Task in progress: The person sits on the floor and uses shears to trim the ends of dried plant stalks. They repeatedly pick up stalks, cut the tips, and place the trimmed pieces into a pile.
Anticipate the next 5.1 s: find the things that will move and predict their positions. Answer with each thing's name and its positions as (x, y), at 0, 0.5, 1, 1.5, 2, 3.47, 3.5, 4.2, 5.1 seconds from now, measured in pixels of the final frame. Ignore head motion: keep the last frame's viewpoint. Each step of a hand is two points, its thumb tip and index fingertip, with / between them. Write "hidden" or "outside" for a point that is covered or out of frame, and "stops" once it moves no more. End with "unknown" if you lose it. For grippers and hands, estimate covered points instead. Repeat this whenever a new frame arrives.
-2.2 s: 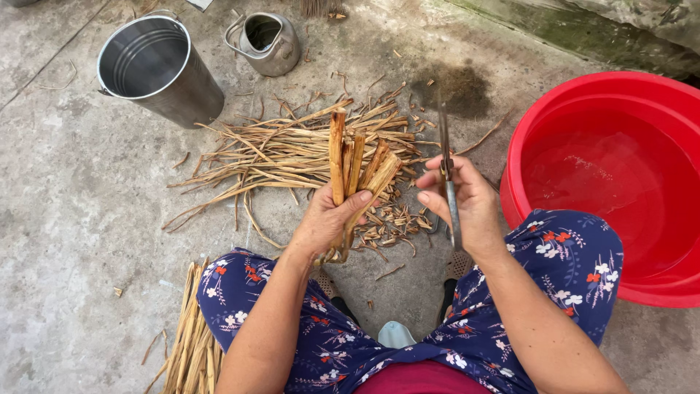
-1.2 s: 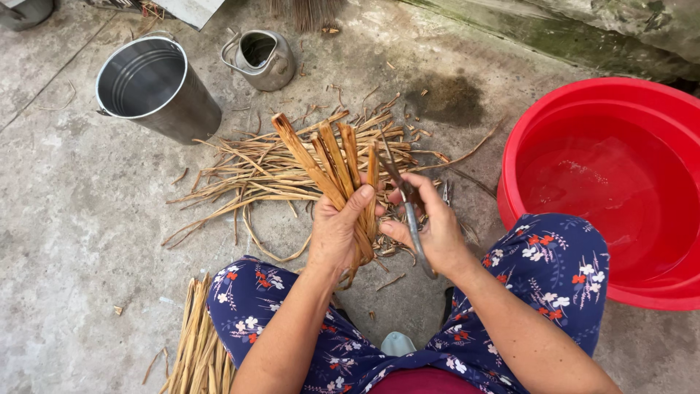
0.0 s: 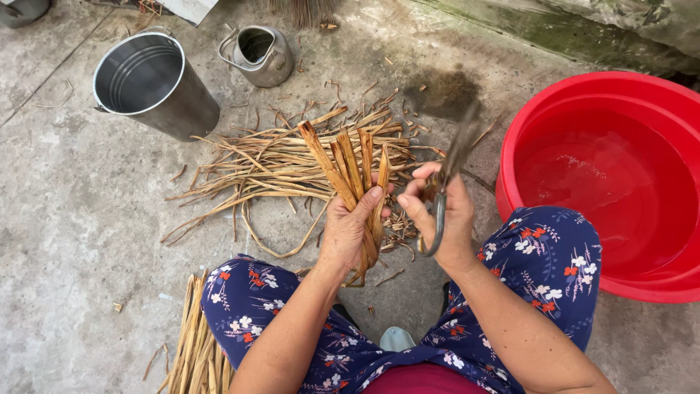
large metal shears: (443, 181) (438, 168) (435, 174) (425, 175) (395, 199) (437, 164) (436, 164) (400, 199) (394, 198)
bunch of dried tan stalks: (355, 193) (378, 203) (378, 203) (362, 199) (359, 195) (377, 204) (376, 204) (353, 200) (353, 196)
left hand: (377, 191)/(380, 178) (391, 208)/(402, 199) (388, 206)/(397, 194) (376, 196)/(381, 194) (370, 191)/(378, 185) (381, 201)/(398, 196) (383, 202)/(397, 195) (369, 193)/(368, 176) (374, 188)/(376, 175)
right hand: (401, 196)/(414, 175) (400, 185)/(420, 158) (393, 193)/(419, 163) (387, 207)/(415, 163) (365, 222)/(394, 178) (403, 190)/(417, 160) (403, 190)/(417, 160) (375, 226)/(402, 180) (375, 217)/(390, 190)

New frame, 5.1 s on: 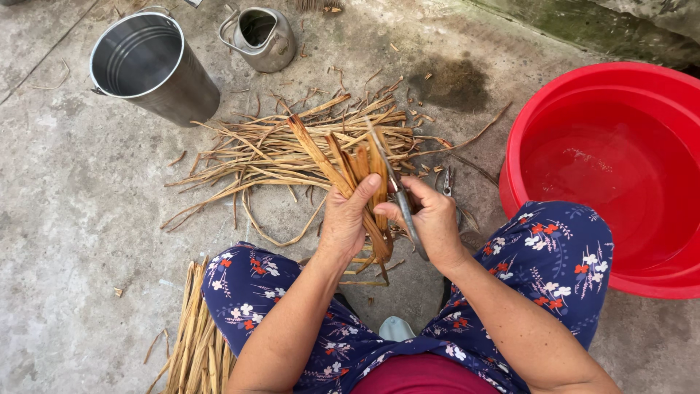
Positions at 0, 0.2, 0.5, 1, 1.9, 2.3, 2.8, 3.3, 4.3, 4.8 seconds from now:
large metal shears: (397, 189) (421, 170) (420, 186) (441, 156) (398, 191) (426, 181) (414, 180) (436, 164) (398, 190) (397, 194)
bunch of dried tan stalks: (355, 186) (366, 189) (378, 192) (380, 193) (358, 189) (361, 191) (381, 196) (385, 200) (357, 198) (356, 199)
left hand: (377, 179)/(379, 166) (384, 186)/(389, 176) (397, 191)/(395, 163) (388, 190)/(396, 166) (378, 185)/(377, 176) (379, 185)/(382, 177) (399, 202)/(382, 158) (403, 210)/(398, 168) (372, 179)/(373, 172) (366, 180)/(366, 177)
right hand: (377, 208)/(393, 181) (394, 193)/(408, 174) (394, 198)/(410, 171) (408, 184)/(420, 157) (377, 214)/(399, 179) (393, 199)/(407, 179) (389, 196)/(406, 165) (405, 188)/(423, 160) (374, 220)/(399, 176) (371, 228)/(396, 179)

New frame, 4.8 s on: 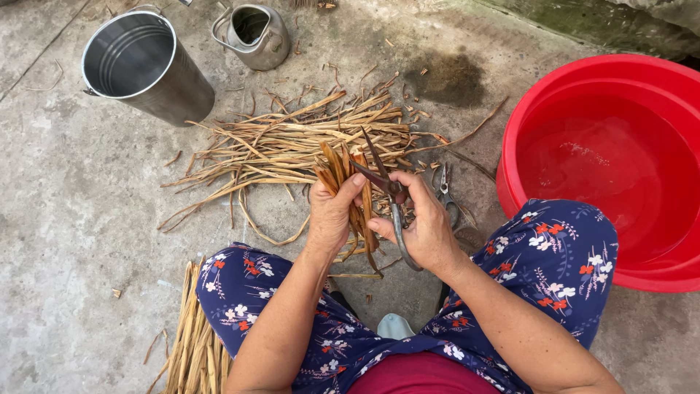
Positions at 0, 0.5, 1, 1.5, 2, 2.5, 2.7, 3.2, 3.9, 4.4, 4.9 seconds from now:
large metal shears: (393, 192) (390, 191) (393, 197) (401, 181) (498, 131) (554, 144) (508, 155) (489, 176) (434, 171) (438, 186) (421, 206)
bunch of dried tan stalks: (352, 197) (352, 197) (354, 197) (359, 197) (413, 165) (386, 155) (338, 157) (303, 144) (358, 168) (356, 166) (359, 172)
left hand: (362, 178)/(362, 175) (365, 180)/(363, 174) (366, 177)/(365, 168) (366, 171)/(377, 161) (385, 186)/(403, 196) (258, 107)/(265, 98) (218, 90)/(230, 75) (314, 146)/(318, 148) (355, 189)/(360, 162) (355, 181)/(359, 155) (357, 189)/(361, 165)
right hand: (368, 226)/(392, 176) (366, 225)/(388, 176) (372, 219)/(389, 187) (372, 216)/(388, 178) (430, 155)/(450, 129) (481, 165)/(502, 136) (476, 159)/(488, 142) (468, 172)/(484, 140) (413, 203)/(427, 168) (418, 220)/(430, 178) (402, 228)/(411, 192)

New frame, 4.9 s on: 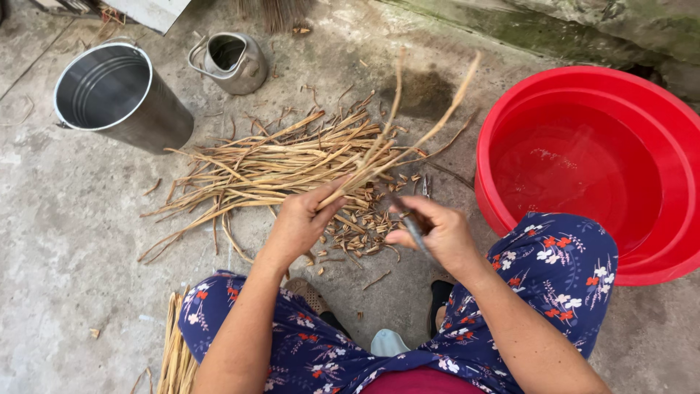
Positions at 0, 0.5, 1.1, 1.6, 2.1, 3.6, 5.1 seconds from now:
large metal shears: (407, 216) (492, 168) (451, 182) (425, 178) (383, 192) (472, 116) (477, 150)
bunch of dried tan stalks: (345, 187) (316, 200) (309, 226) (286, 175) (354, 168) (197, 374) hidden
left hand: (343, 204)/(345, 180) (299, 221)/(306, 197) (304, 245)/(312, 224) (296, 193)/(303, 199) (325, 187)/(290, 148) (172, 375)/(212, 362) (278, 201)/(282, 202)
right hand: (391, 238)/(397, 203) (474, 194)/(474, 164) (446, 201)/(440, 181) (402, 211)/(406, 179) (358, 212)/(358, 177) (468, 130)/(463, 121) (471, 171)/(461, 148)

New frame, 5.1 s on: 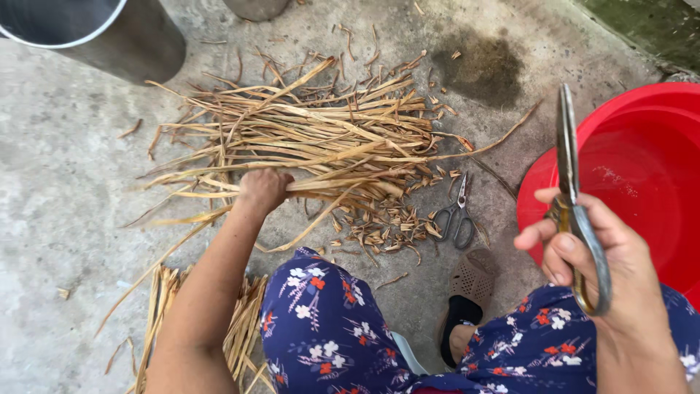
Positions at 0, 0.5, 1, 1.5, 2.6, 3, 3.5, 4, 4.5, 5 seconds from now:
large metal shears: (570, 208) (538, 184) (486, 183) (488, 213) (516, 213) (528, 201) (482, 222) (454, 242) (494, 224) (513, 214)
bunch of dried tan stalks: (290, 184) (290, 142) (402, 179) (424, 218) (396, 227) (406, 245) (361, 227) (349, 230) (353, 230) (405, 249)
left hand: (288, 178)/(291, 178) (298, 165)/(299, 145) (398, 213)/(400, 204) (424, 266)/(431, 252) (422, 227)/(420, 194) (427, 243)/(430, 221) (390, 222)/(385, 208) (384, 225)/(379, 214) (385, 226)/(387, 214) (429, 253)/(430, 237)
right hand: (558, 236)/(545, 195) (525, 211)/(518, 180) (470, 202)/(467, 174) (453, 238)/(459, 183) (468, 231)/(508, 189) (477, 239)/(510, 189) (464, 262)/(469, 212) (448, 280)/(451, 220) (471, 261)/(479, 210) (462, 244)/(494, 204)

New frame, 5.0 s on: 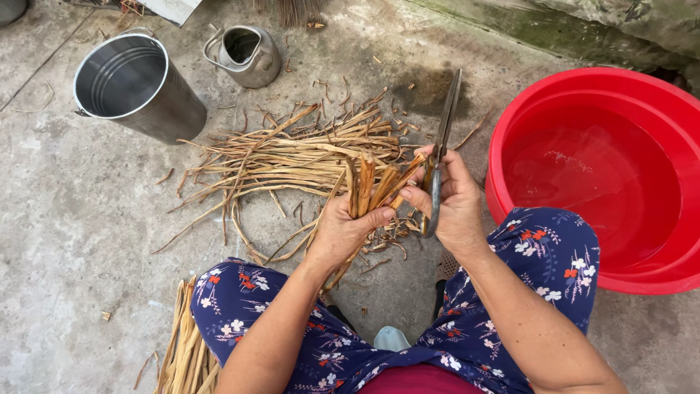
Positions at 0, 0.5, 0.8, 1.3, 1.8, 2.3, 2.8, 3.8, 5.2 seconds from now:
large metal shears: (436, 158) (396, 196) (388, 198) (435, 170) (460, 153) (434, 160) (436, 165) (392, 194) (427, 176)
bunch of dried tan stalks: (364, 208) (353, 203) (354, 201) (363, 204) (376, 214) (380, 216) (381, 219) (362, 208) (380, 217)
left hand: (388, 212)/(389, 202) (365, 187)/(363, 176) (368, 188)/(367, 178) (380, 195)/(380, 187) (398, 214)/(401, 197) (394, 214)/(403, 200) (390, 210)/(400, 193) (370, 190)/(375, 181) (400, 204)/(400, 178)
right hand: (404, 191)/(421, 154) (376, 226)/(393, 182) (369, 225)/(387, 183) (399, 193)/(411, 167) (420, 176)/(442, 144) (412, 184)/(423, 151) (410, 187)/(421, 155) (369, 222)/(393, 179) (395, 191)/(411, 164)

